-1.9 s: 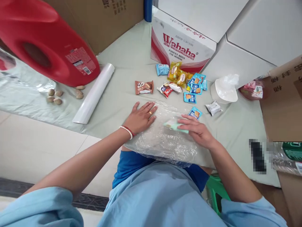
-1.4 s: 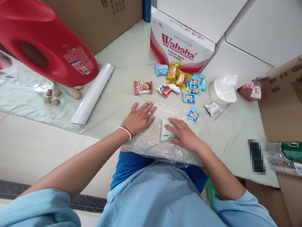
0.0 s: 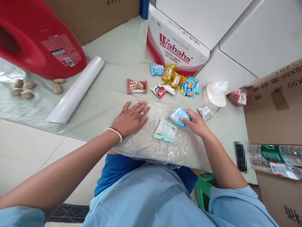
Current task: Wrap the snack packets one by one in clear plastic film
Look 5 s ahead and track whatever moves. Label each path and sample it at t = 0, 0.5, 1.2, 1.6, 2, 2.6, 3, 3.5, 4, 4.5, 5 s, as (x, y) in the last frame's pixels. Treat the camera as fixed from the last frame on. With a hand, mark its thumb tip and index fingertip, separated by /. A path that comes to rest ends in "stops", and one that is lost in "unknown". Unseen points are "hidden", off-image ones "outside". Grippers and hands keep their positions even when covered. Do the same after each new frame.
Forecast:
clear plastic film sheet: (154, 139) (152, 139) (154, 138) (154, 136) (155, 135) (154, 138) (152, 137) (150, 137) (158, 137) (167, 129) (166, 123)
flat blue snack packet: (180, 117) (164, 130) (165, 129) (165, 129) (165, 129) (165, 129) (165, 129) hidden hidden hidden hidden
flat blue snack packet: (187, 117) (187, 117) (189, 116) (206, 131) (203, 132) (185, 129) (166, 130) stops
left hand: (147, 117)/(151, 108) (147, 117)/(151, 108) (147, 117)/(151, 107) (147, 117)/(151, 107) (148, 117)/(150, 107) (147, 117)/(150, 108) (147, 117)/(150, 108) (145, 114)/(147, 105) (125, 160)/(136, 155) (130, 139)/(133, 139) (145, 109)/(144, 106)
right hand: (180, 117)/(179, 113) (161, 138)/(161, 124) (191, 117)/(187, 111) (206, 133)/(206, 129) (201, 136)/(204, 129) (183, 135)/(184, 126) (164, 137)/(165, 126) (161, 139)/(164, 125) (177, 173)/(173, 165) (186, 153)/(181, 155) (188, 129)/(186, 127)

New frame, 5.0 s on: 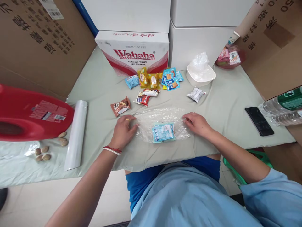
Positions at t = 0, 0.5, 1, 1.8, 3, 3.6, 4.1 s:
clear plastic film sheet: (161, 125) (160, 123) (156, 127) (152, 132) (170, 132) (159, 130) (174, 127)
mint green snack packet: (159, 135) hidden hidden hidden hidden hidden (174, 127)
left hand: (136, 123)/(135, 120) (161, 133)/(164, 128) (161, 133)/(163, 130) unknown
right hand: (186, 120)/(183, 119) (164, 114)/(163, 108) (165, 124)/(164, 126) (166, 138)/(157, 138) (178, 128)/(180, 130) (165, 128)/(165, 128) (180, 130)/(179, 127)

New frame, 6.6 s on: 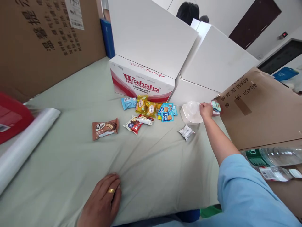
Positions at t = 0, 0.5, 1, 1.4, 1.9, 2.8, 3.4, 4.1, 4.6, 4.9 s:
clear plastic film sheet: (193, 108) (196, 108) (184, 136) (168, 174) (162, 187) (165, 195) (161, 198) (163, 179) (165, 182) (165, 183)
left hand: (120, 187)/(122, 182) (121, 187)/(123, 182) (117, 188)/(120, 183) (158, 196)/(151, 172) (154, 186)/(151, 188) (142, 191)/(142, 189) (124, 224)/outside (143, 218)/(149, 214) (145, 214)/(147, 212) (141, 195)/(139, 194)

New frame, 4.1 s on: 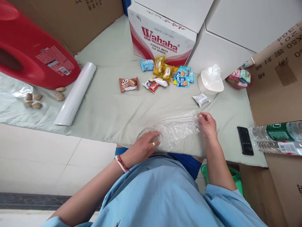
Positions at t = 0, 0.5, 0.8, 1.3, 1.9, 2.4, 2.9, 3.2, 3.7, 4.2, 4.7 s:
clear plastic film sheet: (174, 129) (174, 131) (174, 130) (162, 133) (167, 133) (167, 130) (165, 128) (167, 128) (159, 128) (163, 132) (166, 130)
puffy light blue snack packet: (147, 65) (147, 65) (147, 65) (147, 65) (147, 65) (147, 65) (147, 65) (147, 65) (146, 63) (164, 110) (166, 120)
left hand: (156, 147)/(161, 146) (158, 145)/(159, 145) (156, 131)/(154, 132) (130, 120)/(125, 118) (165, 121)/(168, 121) (157, 115)/(158, 108) (154, 115)/(154, 105) stops
right hand: (201, 115)/(201, 115) (171, 157)/(164, 155) (172, 158)/(165, 156) (176, 158)/(172, 153) (178, 146)/(179, 129) (194, 128)/(193, 124) (181, 128)/(178, 125) (181, 92)/(180, 94) (148, 69)/(147, 60) (165, 120)/(163, 107) (185, 84)/(185, 76)

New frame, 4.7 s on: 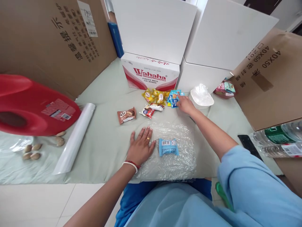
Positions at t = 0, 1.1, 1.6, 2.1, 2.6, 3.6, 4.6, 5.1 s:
flat blue snack packet: (176, 102) (166, 147) (166, 146) (166, 143) (166, 143) (170, 142) (171, 143) (168, 144)
left hand: (154, 141)/(153, 130) (154, 141)/(153, 130) (154, 141)/(153, 130) (154, 141)/(153, 130) (154, 142)/(153, 130) (166, 148)/(170, 144) (170, 151)/(171, 144) (144, 176)/(147, 175)
right hand: (178, 105)/(177, 98) (165, 160)/(164, 144) (165, 157)/(162, 140) (166, 152)/(164, 138) (167, 152)/(164, 138) (188, 165)/(183, 166) (191, 176)/(188, 174) (193, 176)/(188, 176)

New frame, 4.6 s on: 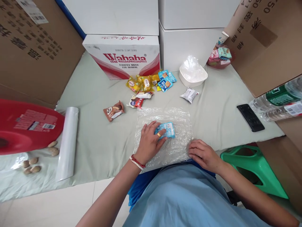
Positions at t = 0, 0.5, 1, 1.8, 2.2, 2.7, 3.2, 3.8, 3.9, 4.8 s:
clear plastic film sheet: (166, 137) (163, 136) (161, 128) (161, 124) (158, 125) (159, 130) (162, 129) (164, 130) (165, 129) (172, 133)
puffy light blue snack packet: (166, 132) (163, 133) (163, 133) (164, 132) (166, 131) (163, 130) (160, 131) (161, 130) (161, 129) (167, 134)
left hand: (165, 137)/(166, 130) (144, 165)/(148, 163) (140, 132)/(139, 133) (157, 138)/(161, 133) (165, 132)/(166, 130) (161, 135)/(165, 135) (147, 129)/(142, 121) (157, 131)/(152, 128) (156, 127)/(153, 127) (164, 130)/(162, 121)
right hand: (190, 156)/(186, 155) (192, 155)/(188, 156) (186, 127)/(186, 129) (166, 112)/(164, 106) (162, 113)/(160, 114) (166, 134)/(155, 129) (168, 136)/(155, 136) (163, 138)/(156, 138) (164, 138)/(156, 137) (178, 126)/(176, 126)

